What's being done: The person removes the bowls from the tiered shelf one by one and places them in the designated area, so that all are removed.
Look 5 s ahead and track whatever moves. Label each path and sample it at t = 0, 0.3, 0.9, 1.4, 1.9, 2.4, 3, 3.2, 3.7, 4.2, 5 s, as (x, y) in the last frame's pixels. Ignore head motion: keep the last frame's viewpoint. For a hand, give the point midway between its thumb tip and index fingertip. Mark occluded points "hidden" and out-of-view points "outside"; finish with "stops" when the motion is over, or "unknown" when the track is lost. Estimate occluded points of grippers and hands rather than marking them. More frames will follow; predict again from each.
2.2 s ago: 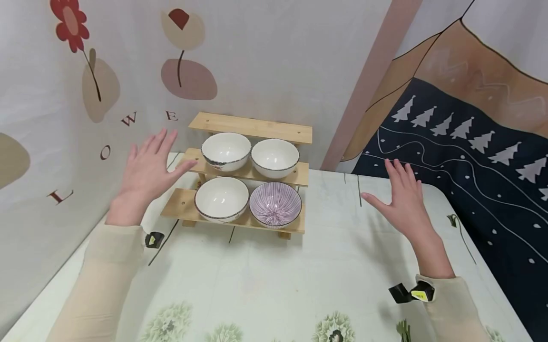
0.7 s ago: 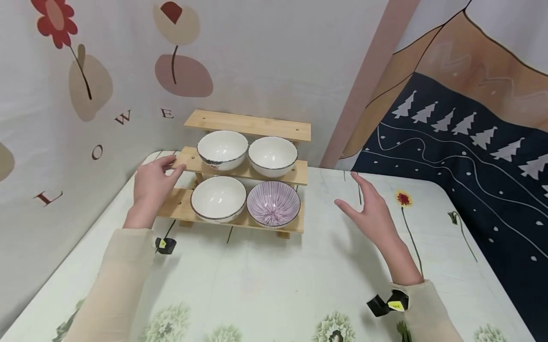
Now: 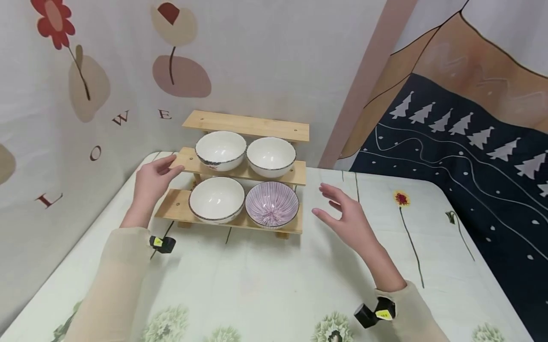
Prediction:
purple striped bowl: (271, 205) (271, 205) (271, 206) (272, 207) (281, 211) (302, 207) (328, 198) (336, 194) (343, 183) (340, 184) (338, 189)
right hand: (309, 197) (294, 205) (284, 205) (285, 202) (295, 205) (317, 201) (342, 193) (350, 189) (356, 180) (351, 184) (348, 189)

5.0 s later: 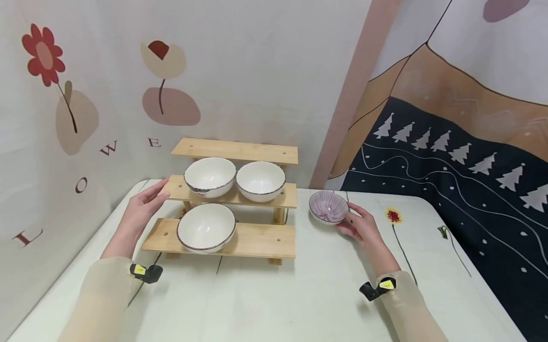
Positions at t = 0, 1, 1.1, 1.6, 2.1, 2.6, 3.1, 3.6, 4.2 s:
right hand: (339, 207) (341, 215) (341, 215) (339, 217) (322, 218) (289, 222) (251, 229) (227, 226) (216, 224)

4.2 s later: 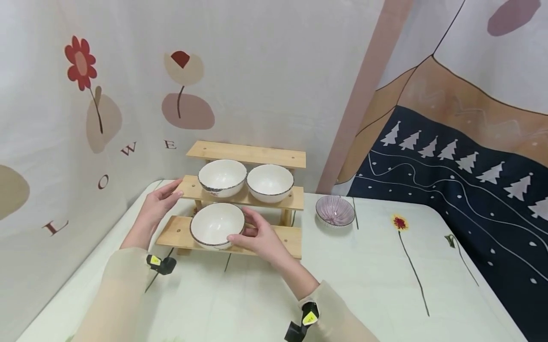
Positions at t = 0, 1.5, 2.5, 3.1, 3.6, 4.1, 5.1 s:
white bowl with thin brown rim: (218, 226) (234, 233) (259, 234) (273, 231) (288, 231) (307, 227) (331, 223)
right hand: (226, 222) (246, 225) (271, 226) (286, 224) (302, 224) (320, 222) (346, 220)

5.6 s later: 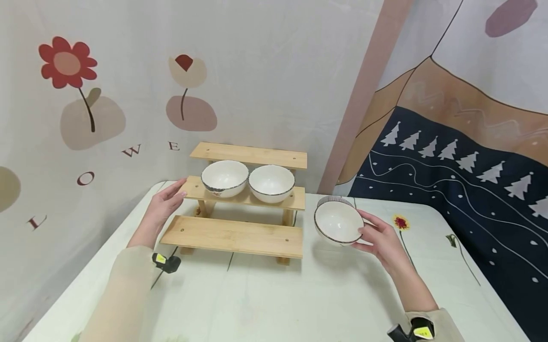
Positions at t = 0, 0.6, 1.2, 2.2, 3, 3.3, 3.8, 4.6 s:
white bowl with thin brown rim: (339, 222) (348, 221) (359, 216) (375, 212) (376, 214) stops
right hand: (353, 219) (362, 218) (374, 218) (388, 216) (390, 218) (390, 219) (388, 224) (387, 224)

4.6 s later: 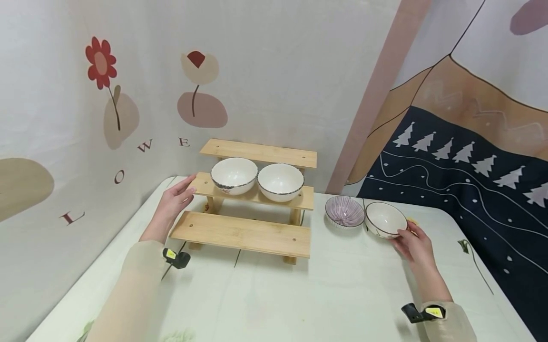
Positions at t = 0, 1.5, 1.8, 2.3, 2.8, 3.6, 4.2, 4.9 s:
right hand: (397, 227) (409, 220) (410, 219) (403, 215) (391, 210) (364, 206) (343, 202) (319, 192)

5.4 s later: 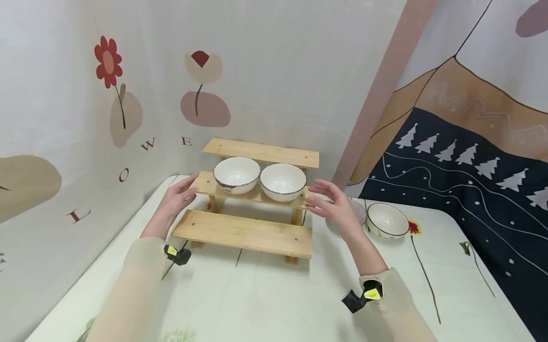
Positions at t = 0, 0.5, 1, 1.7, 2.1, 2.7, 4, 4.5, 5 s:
white bowl with mottled dark rim: (283, 181) (283, 181) (283, 182) (285, 186) (294, 191) (310, 199) (344, 223) (345, 237) (344, 246)
right hand: (305, 189) (297, 185) (293, 180) (298, 184) (306, 188) (322, 196) (357, 219) (358, 233) (357, 243)

